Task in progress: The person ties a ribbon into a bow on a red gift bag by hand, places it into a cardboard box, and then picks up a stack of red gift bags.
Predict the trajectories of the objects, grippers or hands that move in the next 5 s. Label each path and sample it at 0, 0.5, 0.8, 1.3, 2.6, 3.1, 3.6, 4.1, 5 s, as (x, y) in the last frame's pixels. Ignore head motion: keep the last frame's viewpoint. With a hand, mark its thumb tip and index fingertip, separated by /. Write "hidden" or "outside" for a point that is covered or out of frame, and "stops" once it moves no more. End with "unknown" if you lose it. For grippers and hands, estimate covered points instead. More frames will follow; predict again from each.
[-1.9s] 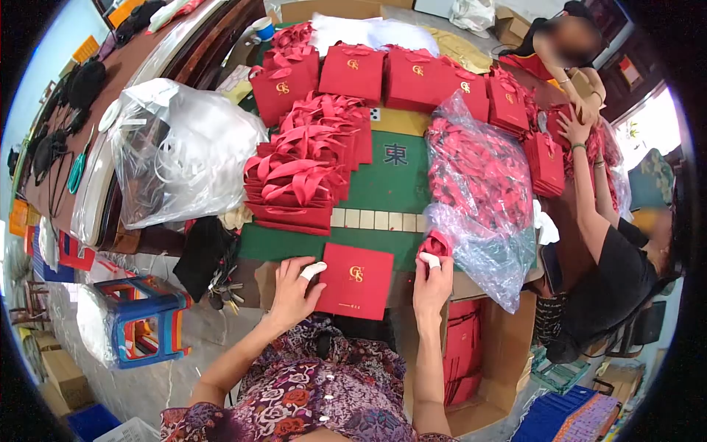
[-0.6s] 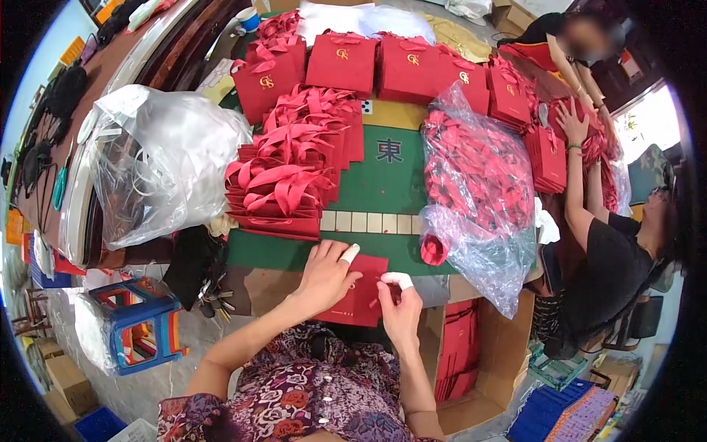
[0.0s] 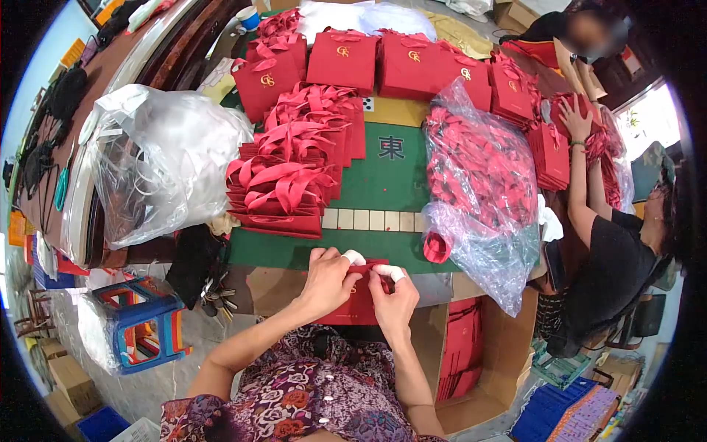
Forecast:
red gift bag with gold logo: (356, 294) (354, 298) (353, 296) (352, 304) (334, 307) (345, 305) (339, 305) (341, 309) (345, 313)
red ribbon handle: (384, 284) (383, 287) (385, 292) (374, 294) (380, 302) (377, 321) (355, 263) stops
left hand: (356, 276)/(360, 262) (356, 278)/(358, 268) (356, 277)/(356, 266) (359, 285)/(357, 273) (348, 284)/(343, 270) (354, 282)/(351, 266) (323, 284)/(322, 270) (325, 281)/(326, 277) (335, 296)/(336, 285)
right hand: (374, 273)/(378, 269) (370, 275)/(375, 270) (369, 281)/(377, 272) (381, 272)/(381, 266) (415, 282)/(417, 278) (414, 330)/(408, 331) (345, 287)/(347, 280) (338, 290)/(342, 285) (357, 282)/(359, 274)

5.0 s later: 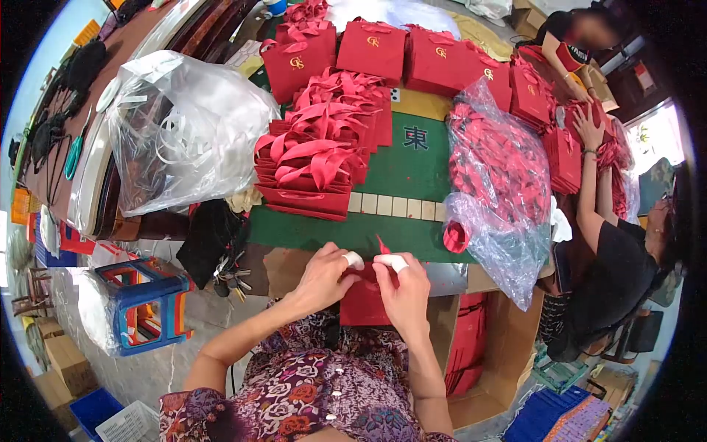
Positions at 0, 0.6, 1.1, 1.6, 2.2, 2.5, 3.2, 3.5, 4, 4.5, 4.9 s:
red gift bag with gold logo: (367, 296) (368, 297) (373, 297) (367, 303) (367, 304) (367, 302) (379, 324) (368, 323) (370, 280) (382, 274) (377, 274)
red ribbon handle: (381, 250) (375, 288) (382, 261) (372, 270) (378, 271) (377, 275) (394, 278) (395, 266) (372, 228) (374, 224) (378, 220)
left hand: (356, 280)/(358, 268) (355, 284)/(362, 279) (357, 286)/(358, 278) (368, 259)/(366, 239) (372, 259)/(371, 249) (377, 260)/(377, 251) (368, 318)/(369, 292) (356, 319)/(359, 296) (353, 264)/(358, 252) (372, 302)/(378, 272) (365, 299)/(375, 274)
right hand: (383, 264)/(385, 256) (368, 275)/(370, 273) (398, 230)/(396, 234) (379, 263)/(386, 256) (390, 257)/(389, 256) (385, 259)/(386, 246) (414, 255)/(409, 251) (415, 241)/(408, 238) (341, 334)/(369, 284) (393, 297)/(394, 283) (442, 258)/(458, 247)

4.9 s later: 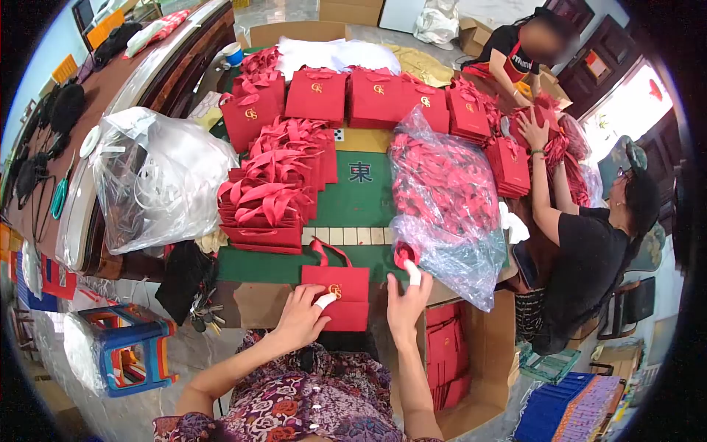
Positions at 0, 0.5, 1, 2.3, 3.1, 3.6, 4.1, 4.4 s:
red gift bag with gold logo: (336, 297) (334, 294) (334, 294) (339, 304) (334, 306) (329, 310) (320, 308) (319, 310)
red ribbon handle: (329, 249) (330, 248) (330, 248) (330, 253) (331, 258) (333, 260) (309, 257) (310, 257)
red ribbon handle: (405, 255) (370, 278) (383, 272) (387, 270) (390, 270) (355, 302) (368, 286) (369, 287)
left hand: (328, 321)/(333, 297) (334, 293)/(346, 295) (343, 303)/(347, 298) (337, 287)/(342, 276) (344, 296)/(347, 289) (344, 302)/(343, 294) (332, 290)/(325, 280) (331, 292)/(325, 281)
right hand: (394, 276)/(407, 263) (348, 319)/(348, 313) (350, 301)/(355, 291) (351, 284)/(359, 276) (355, 284)/(358, 281) (350, 264)/(351, 263) (391, 275)/(397, 280) (390, 264)/(396, 270)

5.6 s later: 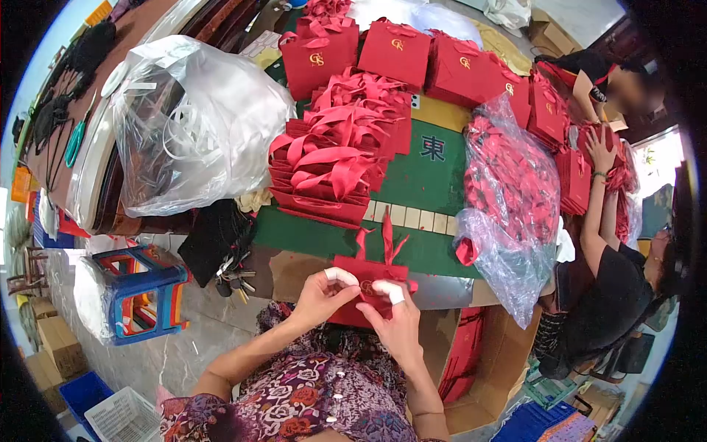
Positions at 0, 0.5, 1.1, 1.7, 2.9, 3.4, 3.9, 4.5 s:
red gift bag with gold logo: (367, 292) (362, 295) (365, 299) (366, 297) (370, 298) (374, 291) (372, 297) (379, 302)
red ribbon handle: (363, 238) (364, 239) (364, 239) (367, 240) (365, 241) (368, 239) (374, 242) (383, 249)
red ribbon handle: (407, 286) (412, 284) (407, 283) (409, 281) (415, 283) (417, 283) (389, 286) (386, 311)
left hand: (356, 289)/(357, 286) (345, 275)/(349, 258) (347, 271)/(349, 264) (353, 275)/(357, 268) (356, 275)/(357, 270) (354, 276)/(359, 269) (355, 282)/(363, 271) (354, 293)/(363, 285)
right hand: (364, 300)/(379, 286) (366, 280)/(370, 275) (364, 280)/(367, 280) (365, 281)/(369, 280) (369, 282)/(375, 280) (365, 282)/(371, 278) (380, 279)/(383, 272) (375, 282)/(375, 276)

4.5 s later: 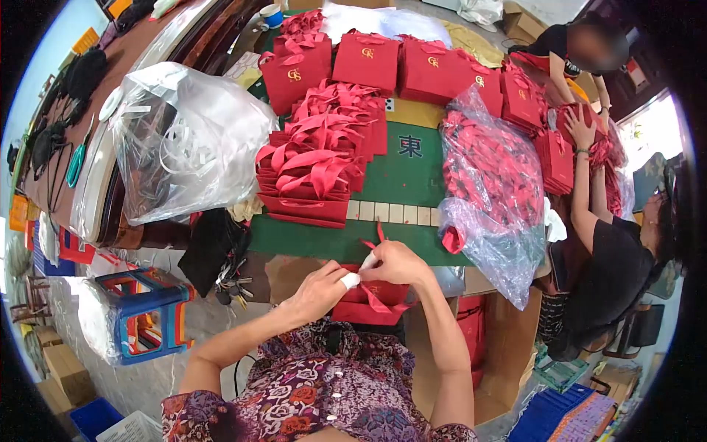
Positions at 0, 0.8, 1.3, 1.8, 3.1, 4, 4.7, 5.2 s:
red gift bag with gold logo: (370, 295) (373, 292) (373, 292) (374, 295) (437, 163) (421, 129) stops
red ribbon handle: (370, 244) (382, 231) (382, 231) (384, 232) (454, 125) (423, 104) (423, 104) hidden
red ribbon handle: (378, 303) (384, 285) (386, 285) (385, 288) (448, 134) (421, 111) (421, 111) hidden
left hand: (345, 288)/(353, 280) (353, 260)/(350, 245) (367, 248)/(365, 239) (381, 254)/(379, 245) (381, 220)/(371, 194) (267, 250)/(264, 236) (301, 304)/(305, 293) (380, 375)/(394, 371)
right hand: (365, 276)/(365, 271) (404, 231)/(404, 231) (396, 238)/(399, 233) (388, 246)/(387, 241) (470, 163)/(475, 150) (436, 143)/(436, 130) unknown

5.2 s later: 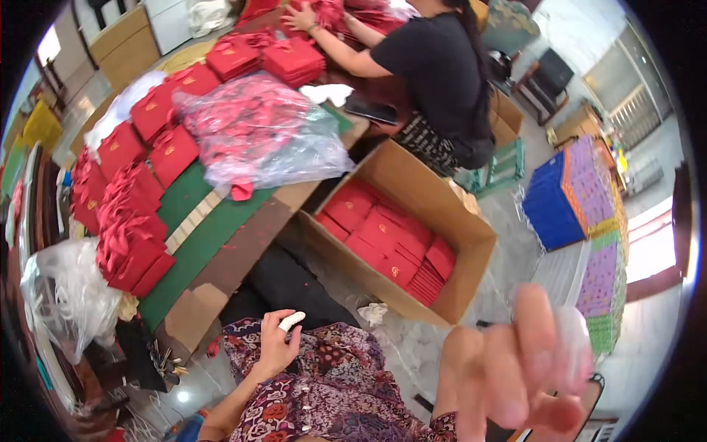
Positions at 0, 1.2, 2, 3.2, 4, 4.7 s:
stack of flat red gift bags: (435, 265) (435, 265) (435, 265) (444, 257) (451, 247) (452, 247)
left hand: (298, 329)/(300, 316) (364, 288)/(372, 264) (361, 291)/(370, 269) stops
right hand: (566, 436)/(572, 391) (418, 294)/(423, 287) (427, 292)/(423, 296) (453, 262)/(440, 264) (458, 247)/(448, 257) (457, 241)/(444, 252)

